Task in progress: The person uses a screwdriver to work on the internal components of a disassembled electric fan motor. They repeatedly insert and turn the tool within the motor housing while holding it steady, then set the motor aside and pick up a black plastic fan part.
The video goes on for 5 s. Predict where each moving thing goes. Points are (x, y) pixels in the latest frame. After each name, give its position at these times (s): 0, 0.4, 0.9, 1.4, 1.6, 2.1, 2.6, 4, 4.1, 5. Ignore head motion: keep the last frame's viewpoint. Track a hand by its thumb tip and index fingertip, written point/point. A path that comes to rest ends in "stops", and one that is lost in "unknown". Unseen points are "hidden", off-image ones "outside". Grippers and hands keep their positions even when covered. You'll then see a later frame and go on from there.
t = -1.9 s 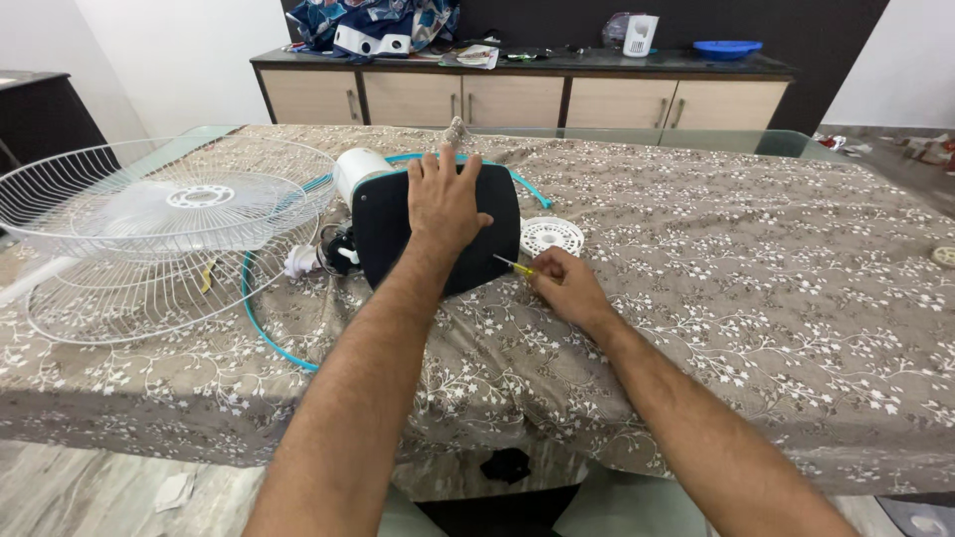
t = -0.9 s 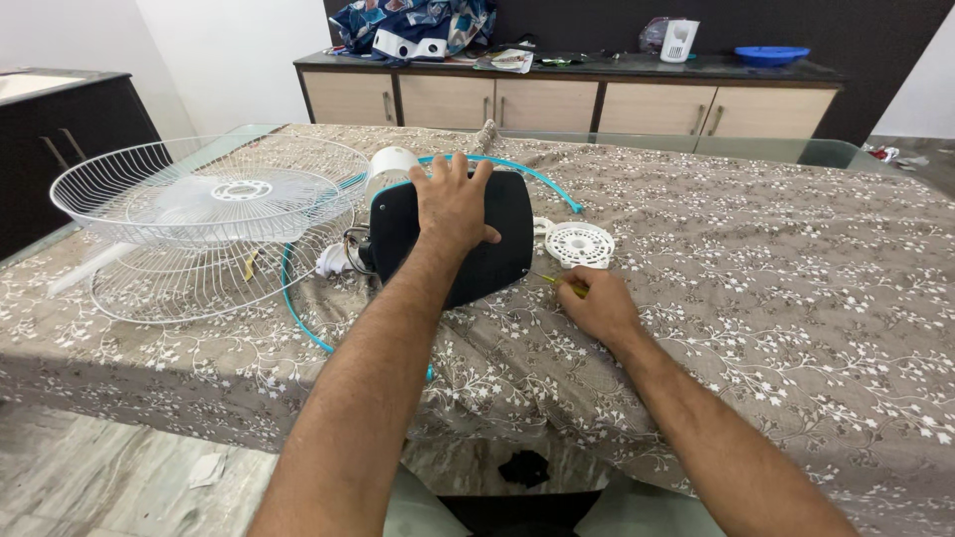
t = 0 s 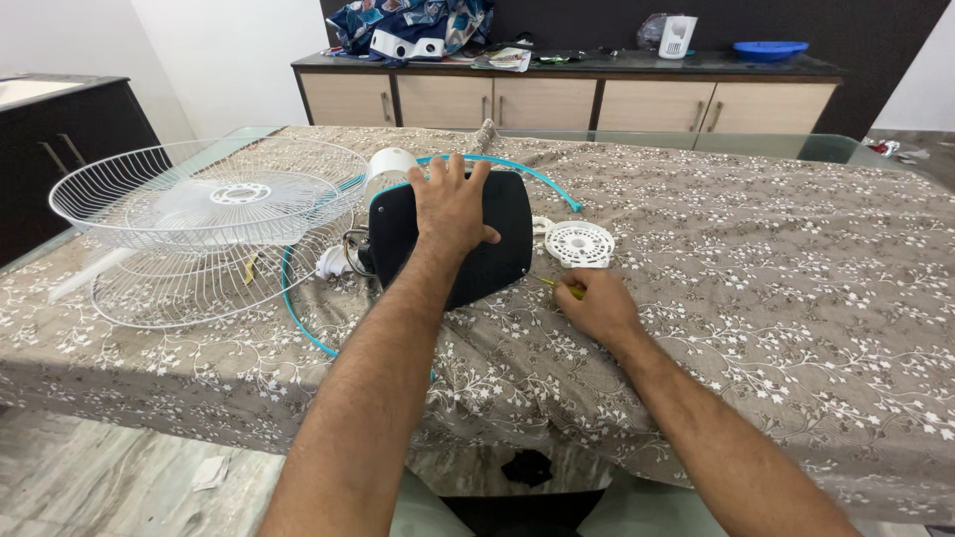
left hand: (497, 241)/(482, 163) (498, 243)/(481, 165) (496, 242)/(481, 165) (497, 243)/(482, 166) (497, 243)/(482, 166) (496, 242)/(481, 165) (488, 239)/(457, 177) stops
right hand: (560, 290)/(560, 285) (559, 283)/(560, 287) (562, 280)/(562, 296) (559, 284)/(560, 308) (559, 280)/(560, 305) (560, 279)/(562, 306) (557, 285)/(565, 309) (540, 270)/(559, 302) (540, 274)/(554, 302) (534, 284)/(557, 289)

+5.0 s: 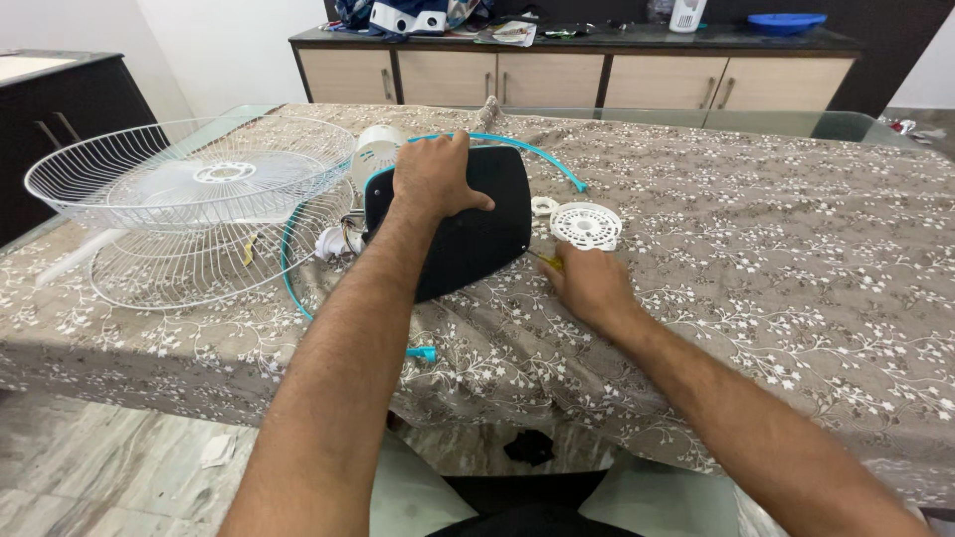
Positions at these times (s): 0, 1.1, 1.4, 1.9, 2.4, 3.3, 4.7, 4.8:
right hand: (536, 266)/(560, 271) (556, 266)/(560, 270) (557, 260)/(561, 272) (556, 258)/(563, 265) (558, 269)/(558, 276) (551, 262)/(569, 283) (539, 262)/(555, 253) (548, 260)/(566, 284)

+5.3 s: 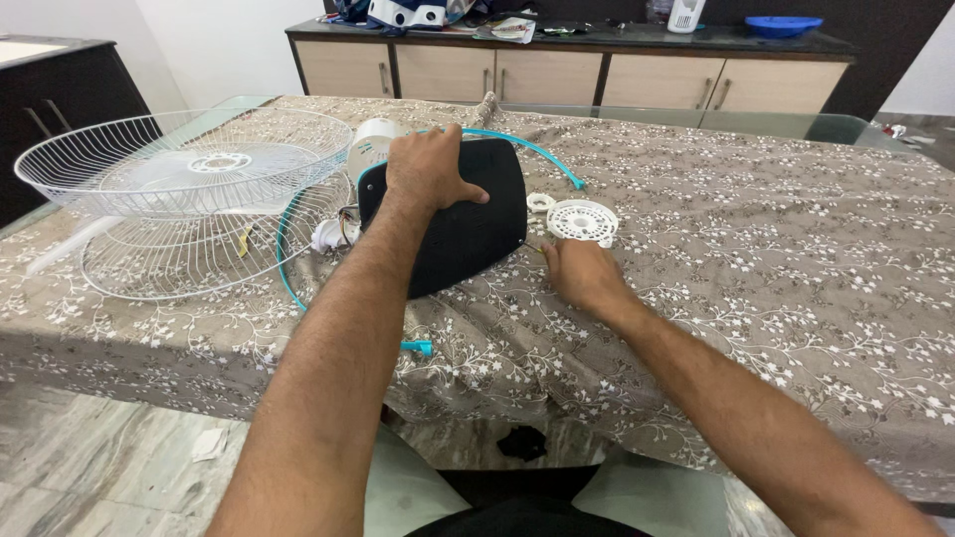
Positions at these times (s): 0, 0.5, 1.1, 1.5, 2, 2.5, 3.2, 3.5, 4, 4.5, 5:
yellow-handled screwdriver: (546, 254) (544, 259) (552, 234) (531, 238) (530, 244) (529, 243) (529, 251) (528, 248) (534, 246) (540, 240) (587, 232)
right hand: (541, 252)/(557, 280) (530, 255)/(555, 254) (532, 244)/(550, 249) (523, 243)/(537, 246) (523, 251)/(536, 247) (524, 248)/(532, 241) (520, 256)/(536, 246) (521, 256)/(532, 240) (525, 253)/(535, 248) (528, 251)/(537, 246) (573, 215)/(559, 219)

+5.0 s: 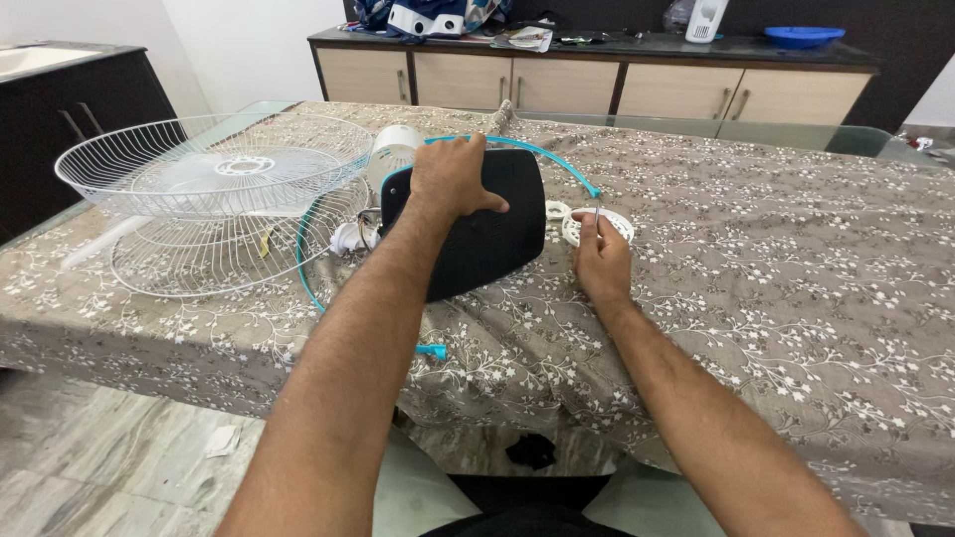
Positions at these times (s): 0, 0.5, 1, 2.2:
fan base with black bottom plate: (464, 224) (469, 225) (491, 218) (498, 219)
yellow-handled screwdriver: (600, 239) (569, 238) (578, 244) (590, 224)
left hand: (505, 214)/(474, 151) (379, 185)/(386, 184) (462, 237)/(439, 232) (483, 238)/(441, 228)
right hand: (587, 221)/(573, 225) (556, 239)/(549, 226) (566, 235)/(558, 227) (584, 227)/(584, 220)

